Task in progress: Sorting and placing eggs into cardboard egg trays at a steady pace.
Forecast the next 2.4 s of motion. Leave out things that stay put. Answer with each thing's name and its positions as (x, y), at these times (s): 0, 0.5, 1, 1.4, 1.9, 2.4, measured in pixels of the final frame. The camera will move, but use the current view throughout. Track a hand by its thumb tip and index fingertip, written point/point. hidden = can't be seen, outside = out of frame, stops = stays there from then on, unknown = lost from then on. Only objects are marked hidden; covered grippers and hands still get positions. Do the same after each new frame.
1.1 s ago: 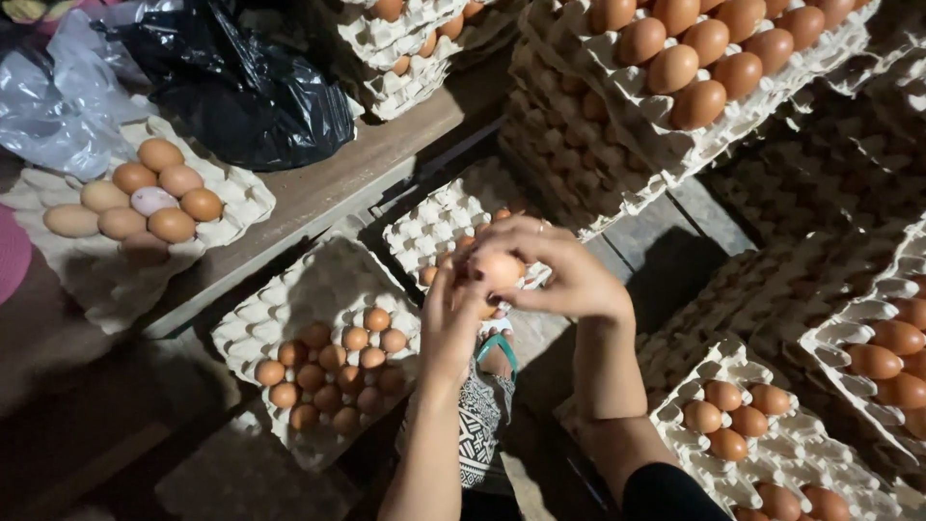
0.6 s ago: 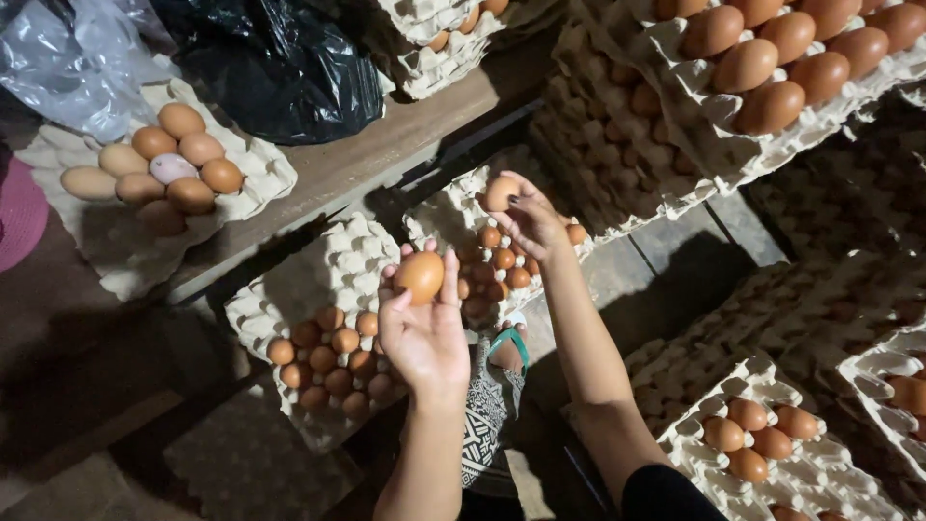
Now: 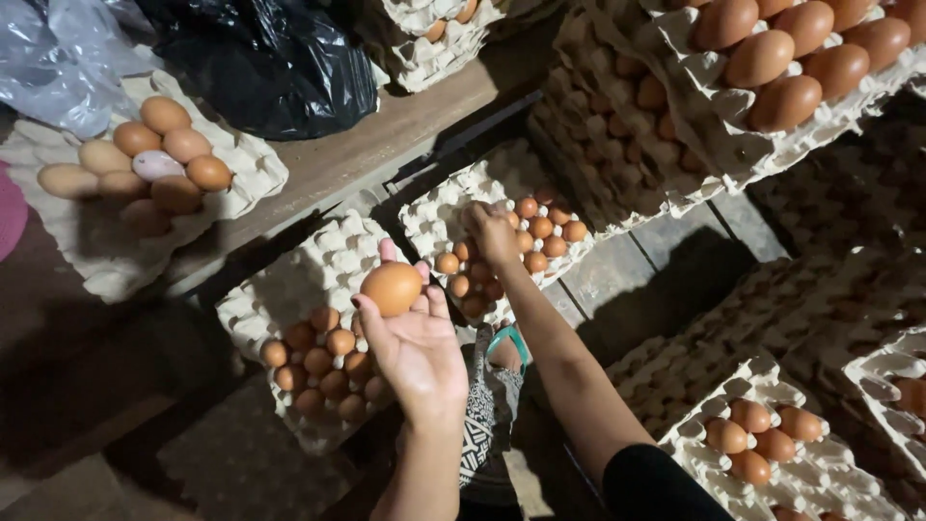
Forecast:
brown egg: (391, 288) (413, 347) hidden (489, 237) (501, 257) (513, 278)
left hand: (344, 293)/(364, 276) (382, 287)/(392, 246) (528, 314)/(493, 270) (418, 309)/(401, 303) (393, 304)/(377, 306) (442, 285)/(424, 278)
right hand: (462, 224)/(465, 208) (499, 210)/(492, 202) (499, 330)/(511, 280) (477, 221)/(496, 196) (455, 231)/(455, 221) (516, 320)/(521, 304)

